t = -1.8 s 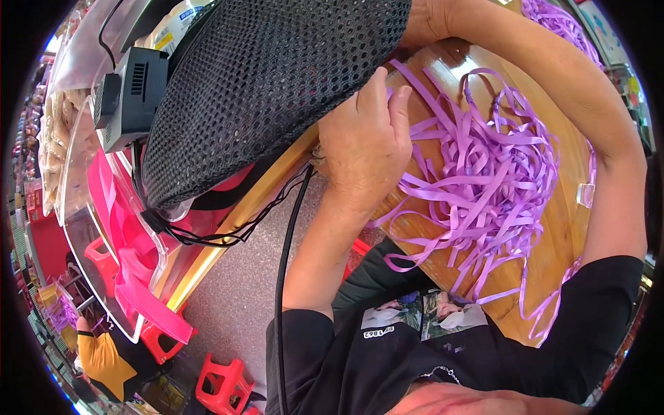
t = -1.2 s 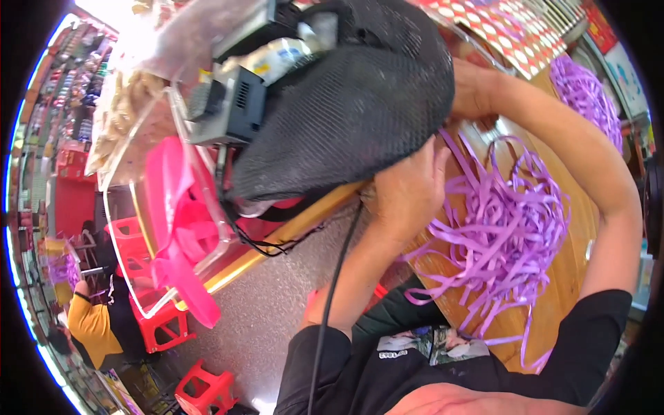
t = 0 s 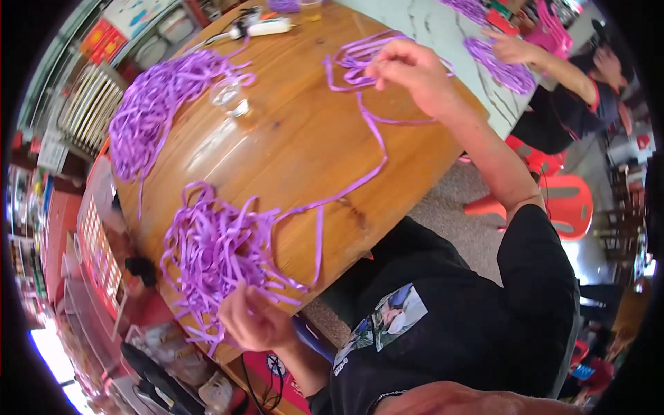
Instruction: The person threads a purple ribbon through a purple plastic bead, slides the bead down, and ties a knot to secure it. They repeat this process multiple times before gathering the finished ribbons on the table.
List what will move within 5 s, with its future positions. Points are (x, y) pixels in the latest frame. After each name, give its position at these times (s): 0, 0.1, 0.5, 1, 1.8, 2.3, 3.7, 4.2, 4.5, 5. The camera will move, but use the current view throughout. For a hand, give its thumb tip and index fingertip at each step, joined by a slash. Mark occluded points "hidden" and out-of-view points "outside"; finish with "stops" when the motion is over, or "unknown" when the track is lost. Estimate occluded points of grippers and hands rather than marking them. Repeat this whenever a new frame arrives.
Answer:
thin metal threading needle: hidden hidden (456, 63) (431, 58) (417, 63) (406, 68) (399, 66) (377, 53) (356, 89) (346, 107)
purple ribbon strand: (410, 122) (410, 122) (410, 122) (410, 122) (410, 122) (410, 122) (439, 114) (401, 72) (390, 105) (360, 121)
left hand: (249, 285)/(239, 281) (297, 248)/(288, 242) (385, 186)/(384, 175) (323, 70)/(313, 70) (383, 77)/(386, 82) (372, 88)/(373, 92) (323, 63)/(317, 64) (363, 73)/(365, 76) (355, 102)/(355, 99) (331, 114)/(325, 113)
right hand: (380, 66)/(376, 66) (427, 57)/(422, 55) (459, 59)/(453, 59) (436, 64)/(431, 64) (423, 67)/(416, 54) (413, 67)/(407, 58) (399, 59)/(388, 57) (401, 65)/(389, 61) (380, 98)/(367, 95) (370, 114)/(354, 106)

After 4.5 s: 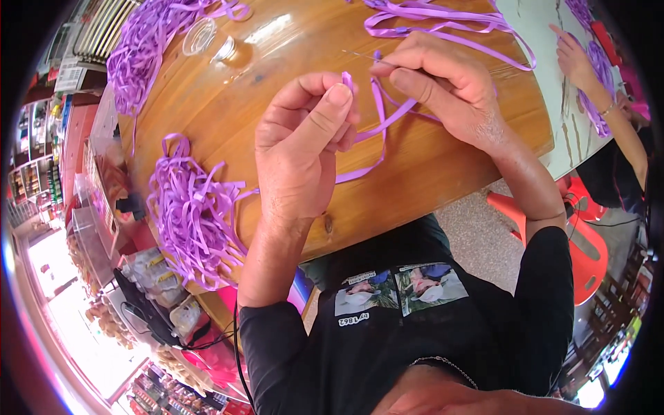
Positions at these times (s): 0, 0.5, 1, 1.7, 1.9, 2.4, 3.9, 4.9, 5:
thin metal threading needle: (363, 56) (341, 81) (369, 66) (391, 3) outside (387, 33) (401, 69) outside outside
purple plastic bead: hidden hidden hidden hidden hidden (356, 14) (377, 31) outside outside
purple ribbon strand: (399, 112) (351, 114) (384, 96) (441, 55) stops
left hand: (338, 90)/(344, 82) (305, 97)/(300, 92) (319, 70)/(317, 73) outside outside (342, 25)/(344, 3) (382, 67)/(374, 42) outside outside
right hand: (401, 79)/(380, 70) (377, 99)/(352, 84) (394, 82)/(380, 68) (417, 17)/(405, 1) (423, 18)/(409, 1) (416, 58)/(400, 31) (424, 77)/(401, 70) (456, 8)/outside (454, 9)/(438, 1)

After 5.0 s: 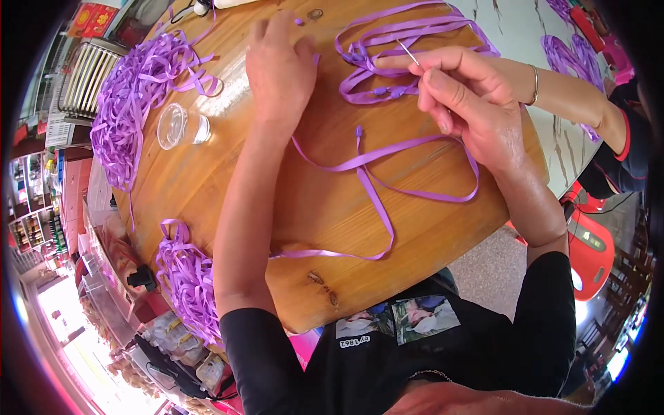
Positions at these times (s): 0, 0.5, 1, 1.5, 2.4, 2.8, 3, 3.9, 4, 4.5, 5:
thin metal threading needle: (409, 53) (405, 55) (408, 91) (360, 163) (372, 179) hidden hidden hidden hidden hidden hidden
purple plastic bead: (299, 22) (323, 48) (374, 111) (331, 172) (341, 191) (347, 211) (356, 205) (367, 200) (370, 208) (381, 199) (377, 205)
left hand: (305, 37)/(291, 17) (293, 13)/(290, 5) (363, 119)/(357, 89) (323, 185)/(321, 142) (348, 205)/(333, 162) (359, 232)/(347, 184) (366, 224)/(359, 174) (374, 210)/(356, 191) (375, 214)/(355, 201) (377, 211)/(361, 180) (372, 220)/(366, 182)
right hand: (435, 72)/(414, 63) (427, 73)/(410, 64) (437, 107)/(415, 87) (392, 183)/(377, 165) (394, 196)/(370, 181) (397, 193)/(374, 180) (399, 192)/(378, 183) (405, 187)/(384, 178) (405, 188)/(384, 182) (412, 196)/(393, 190) (412, 196)/(390, 186)

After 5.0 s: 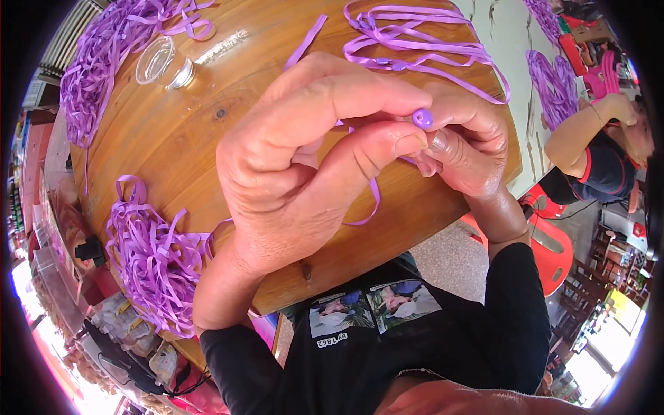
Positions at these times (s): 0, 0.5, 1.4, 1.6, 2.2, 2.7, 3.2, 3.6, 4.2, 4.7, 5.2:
thin metal threading needle: hidden hidden (391, 114) (388, 113) (375, 108) (376, 97) (384, 105) (391, 119) (382, 104) (381, 80) (387, 54)
purple plastic bead: (422, 118) (414, 124) (359, 84) (359, 83) (346, 78) (344, 74) (359, 84) (379, 103) (395, 112) (395, 100) (394, 66)
purple ribbon strand: (307, 39) (307, 39) (307, 39) (307, 39) (307, 39) (307, 39) (307, 39) (307, 39) (307, 39) (307, 39) (384, 113)
left hand: (403, 144)/(409, 98) (401, 149)/(406, 115) (334, 82)/(368, 67) (331, 79)/(369, 69) (312, 74)/(367, 66) (311, 70)/(357, 71) (335, 83)/(365, 72) (359, 113)/(364, 83) (393, 129)/(392, 100) (305, 64)/(306, 51) (314, 33)/(301, 22)
right hand: (430, 137)/(414, 121) (427, 150)/(414, 133) (426, 139)/(408, 121) (424, 137)/(402, 117) (417, 133)/(390, 114) (419, 124)/(391, 104) (419, 124)/(393, 105) (417, 144)/(403, 123) (420, 142)/(409, 119) (414, 115)/(398, 86) (409, 83)/(394, 55)

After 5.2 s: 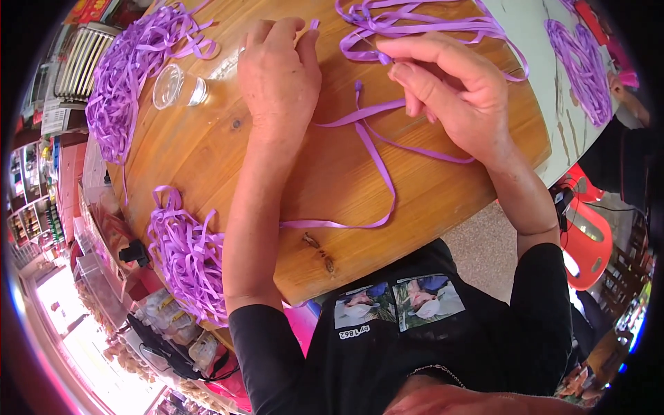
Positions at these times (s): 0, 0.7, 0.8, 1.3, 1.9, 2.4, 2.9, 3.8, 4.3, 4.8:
thin metal threading needle: (373, 48) (373, 35) (371, 44) (367, 67) (366, 67) (365, 66) (366, 82) (372, 79) (371, 86) (375, 81)
purple plastic bead: (384, 58) (386, 49) (384, 56) (381, 78) (381, 79) (382, 80) (386, 86) (395, 97) (394, 102) (396, 96)
purple ribbon strand: (386, 107) (392, 119) (406, 146) (392, 151) (395, 148) (407, 147) (411, 149) (399, 150) stops
left hand: (311, 35)/(297, 26) (324, 39)/(330, 44) (326, 54)/(336, 56) (317, 68)/(325, 58) (329, 74)/(334, 58) (329, 76)/(339, 64) (331, 84)/(337, 63) (335, 81)/(336, 64) (337, 86)/(336, 65) (337, 88)/(339, 63)
right hand: (403, 73)/(381, 47) (402, 58)/(383, 37) (402, 66)/(382, 44) (403, 88)/(379, 67) unknown

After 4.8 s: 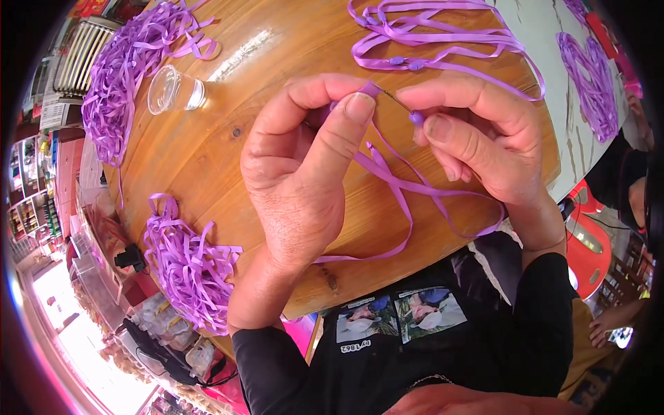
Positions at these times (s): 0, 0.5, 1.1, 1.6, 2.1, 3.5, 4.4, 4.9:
thin metal threading needle: (395, 100) (397, 109) (403, 112) hidden hidden hidden hidden hidden
purple ribbon strand: (425, 190) (428, 183) (444, 172) (444, 157) (370, 104) (591, 74) hidden hidden
purple ribbon strand: (368, 257) (368, 257) (368, 257) (368, 257) (368, 257) (368, 257) (368, 257) (395, 202)
left hand: (354, 107)/(357, 78) (362, 111)/(360, 81) (369, 111)/(362, 82) (360, 105)/(361, 67) (330, 100)/(325, 61) (242, 181)/(248, 126) (301, 190)/(274, 157) (377, 219)/(385, 195)
right hand: (437, 126)/(407, 100) (438, 132)/(397, 93) (440, 128)/(396, 86) (427, 123)/(406, 79) (165, 44)/(157, 35) (610, 60)/(599, 37) (358, 218)/(350, 191) (399, 206)/(394, 195)

